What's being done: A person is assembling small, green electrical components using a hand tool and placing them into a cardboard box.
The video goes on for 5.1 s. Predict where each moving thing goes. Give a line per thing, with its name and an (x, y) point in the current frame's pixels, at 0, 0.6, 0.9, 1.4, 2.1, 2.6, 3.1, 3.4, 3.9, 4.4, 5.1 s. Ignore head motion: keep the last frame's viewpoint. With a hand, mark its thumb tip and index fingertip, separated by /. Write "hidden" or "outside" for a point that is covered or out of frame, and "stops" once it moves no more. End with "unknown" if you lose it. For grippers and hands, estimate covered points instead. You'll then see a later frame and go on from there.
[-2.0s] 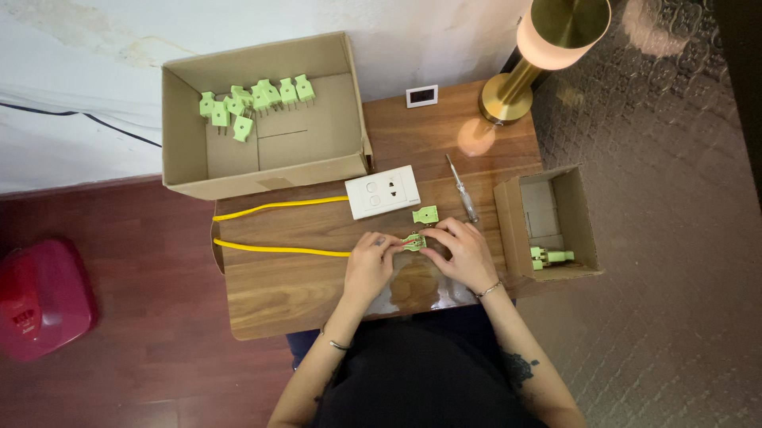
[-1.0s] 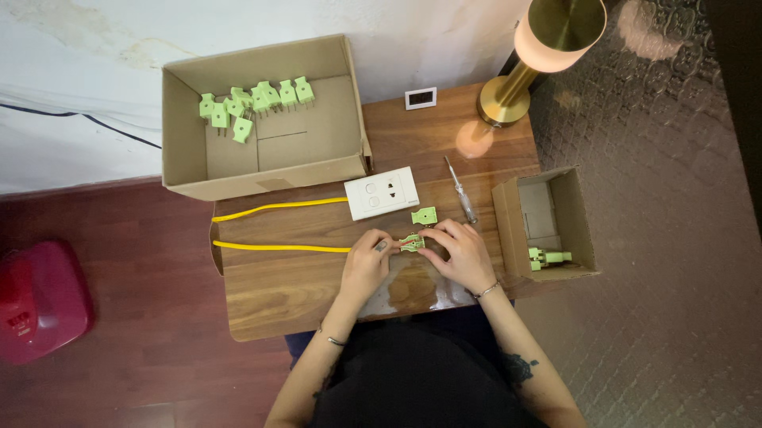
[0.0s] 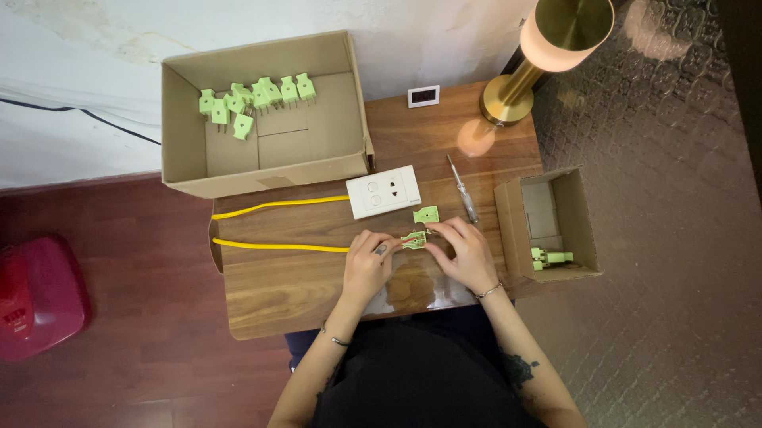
green plug base: (414, 240) (416, 241) (416, 241) (416, 240) (415, 241) (413, 247) (402, 285) (400, 291) (401, 290) (408, 270) (407, 241)
yellow cable: (286, 246) (286, 246) (285, 246) (285, 247) (285, 247) (278, 250) (254, 290) (251, 291) (254, 287) (268, 274) (272, 249)
metal plug prong: (430, 232) (431, 232) (430, 236) (425, 241) (428, 242) (424, 249) (414, 288) (415, 293) (415, 292) (421, 273) hidden
left hand: (396, 243)/(397, 243) (395, 242)/(398, 243) (395, 242)/(398, 243) (395, 241)/(398, 242) (394, 241)/(397, 243) (378, 249)/(393, 247) (371, 286)/(379, 290) (369, 290)/(379, 293) (372, 287)/(377, 292) (383, 272)/(386, 276) (389, 245)/(390, 246)
right hand: (422, 243)/(423, 226) (436, 236)/(435, 234) (433, 237)/(431, 236) (430, 241)/(426, 242) (446, 246)/(434, 244) (515, 324)/(506, 330) (507, 328)/(517, 320) (523, 311)/(538, 313) (520, 349)/(521, 350) (510, 333)/(508, 342) (418, 254)/(411, 249)

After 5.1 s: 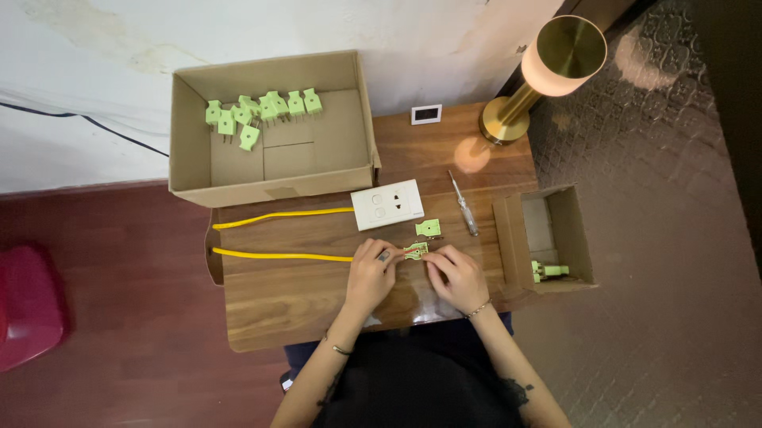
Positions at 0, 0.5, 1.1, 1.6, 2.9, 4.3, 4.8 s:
metal plug prong: (433, 239) (433, 239) (440, 247) (458, 242) (455, 240) (443, 239) (443, 242)
right hand: (427, 263)/(420, 258) (428, 258)/(422, 255) (442, 243)/(440, 238) (440, 241)/(440, 233) (434, 244)/(432, 244) (422, 249)/(423, 244) (422, 249)/(421, 244)

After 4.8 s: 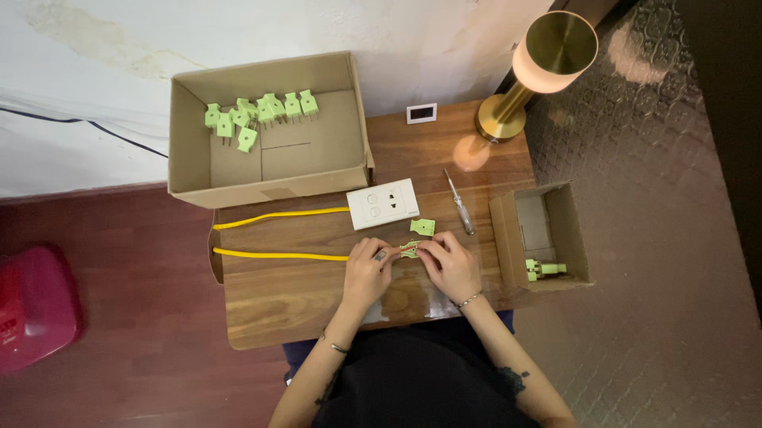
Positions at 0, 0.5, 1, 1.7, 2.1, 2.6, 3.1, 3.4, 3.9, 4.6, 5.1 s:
green plug cover: (423, 227) (423, 227) (423, 227) (422, 227) (429, 223) (433, 222) (424, 238) (416, 250) (412, 252) (412, 253) (413, 258)
left hand: (395, 252)/(395, 253) (395, 252)/(396, 253) (395, 253)/(395, 253) (395, 253)/(395, 253) (395, 253)/(394, 253) (395, 253)/(395, 253) (395, 253)/(394, 253) (395, 253)/(395, 253) (395, 253)/(395, 252) (394, 254)/(394, 249) (410, 261)/(405, 253)
right hand: (417, 250)/(415, 245) (417, 251)/(416, 247) (418, 252)/(418, 247) (423, 236)/(421, 224) (434, 226)/(427, 220) (430, 231)/(435, 211) (421, 248)/(422, 228) (416, 258)/(411, 240) (413, 259)/(410, 241) (412, 261)/(408, 245) (413, 262)/(410, 252)

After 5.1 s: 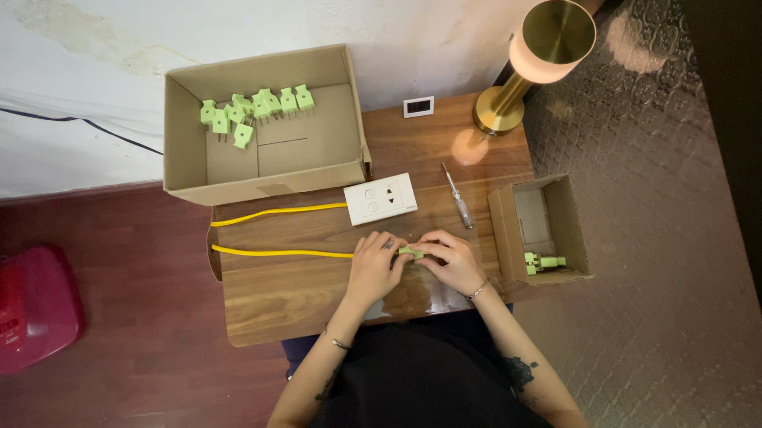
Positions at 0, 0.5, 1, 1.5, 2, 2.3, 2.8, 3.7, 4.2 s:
left hand: (408, 255)/(403, 247) (405, 255)/(405, 245) (405, 259)/(403, 254) (408, 253)/(407, 252) (406, 238)/(406, 234) (406, 238)/(404, 237) (408, 254)/(407, 248) (408, 257)/(409, 251) (408, 261)/(410, 254)

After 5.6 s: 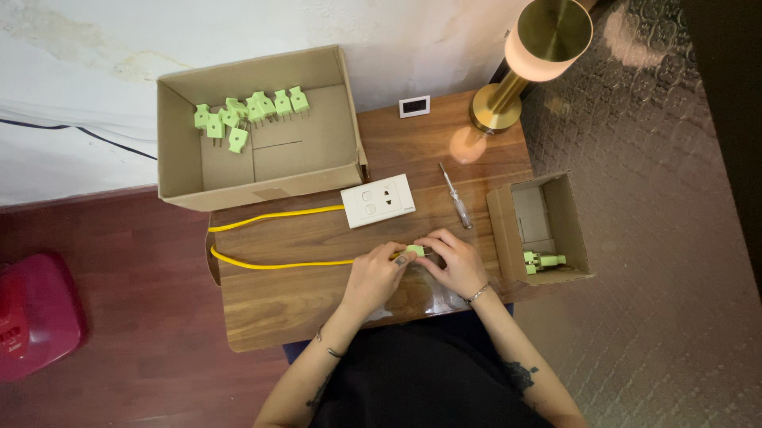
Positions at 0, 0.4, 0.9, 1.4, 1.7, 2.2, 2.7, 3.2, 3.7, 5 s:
green plug base: (416, 252) (415, 251) (417, 258) (422, 255) (412, 239) (413, 234) (413, 233) (417, 237) stops
green plug cover: (416, 250) (415, 250) (417, 256) (422, 253) (410, 237) (413, 233) (412, 231) (415, 235) stops
left hand: (401, 262)/(406, 259) (401, 262)/(406, 254) (402, 264)/(408, 259) (407, 263)/(413, 253) (406, 249)/(404, 234) (410, 243)/(406, 231) (409, 243)/(407, 231) (414, 248)/(414, 234) stops
right hand: (413, 258)/(414, 243) (413, 257)/(413, 243) (413, 265)/(414, 246) (416, 259)/(415, 242) (432, 238)/(429, 226) (421, 242)/(421, 235) (426, 238)/(424, 237) (422, 241)/(423, 240) (419, 241)/(422, 241) (442, 231)/(439, 226)

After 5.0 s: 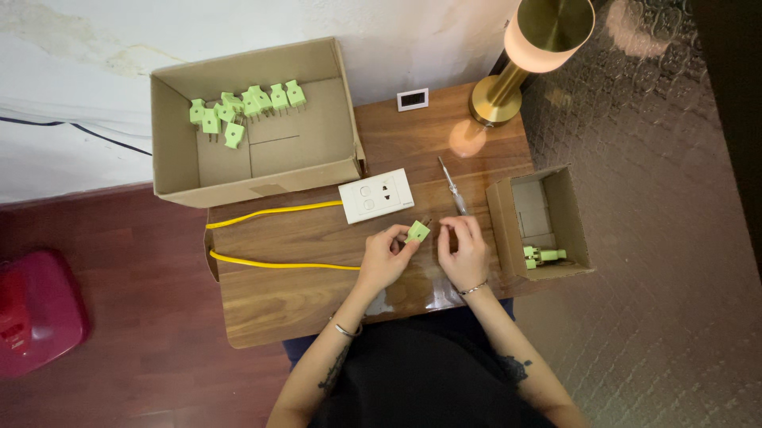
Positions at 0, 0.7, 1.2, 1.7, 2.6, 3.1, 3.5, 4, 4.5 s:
clear-handled screwdriver: (455, 190) (447, 203) (455, 244) (446, 249) (445, 248) stops
right hand: (441, 227)/(438, 222) (446, 219)/(450, 214) (462, 256)/(463, 247) (453, 263)/(453, 253) (451, 261)/(451, 253) (452, 262)/(454, 248) (446, 254)/(449, 240) (446, 255)/(446, 240) (445, 255)/(447, 233)

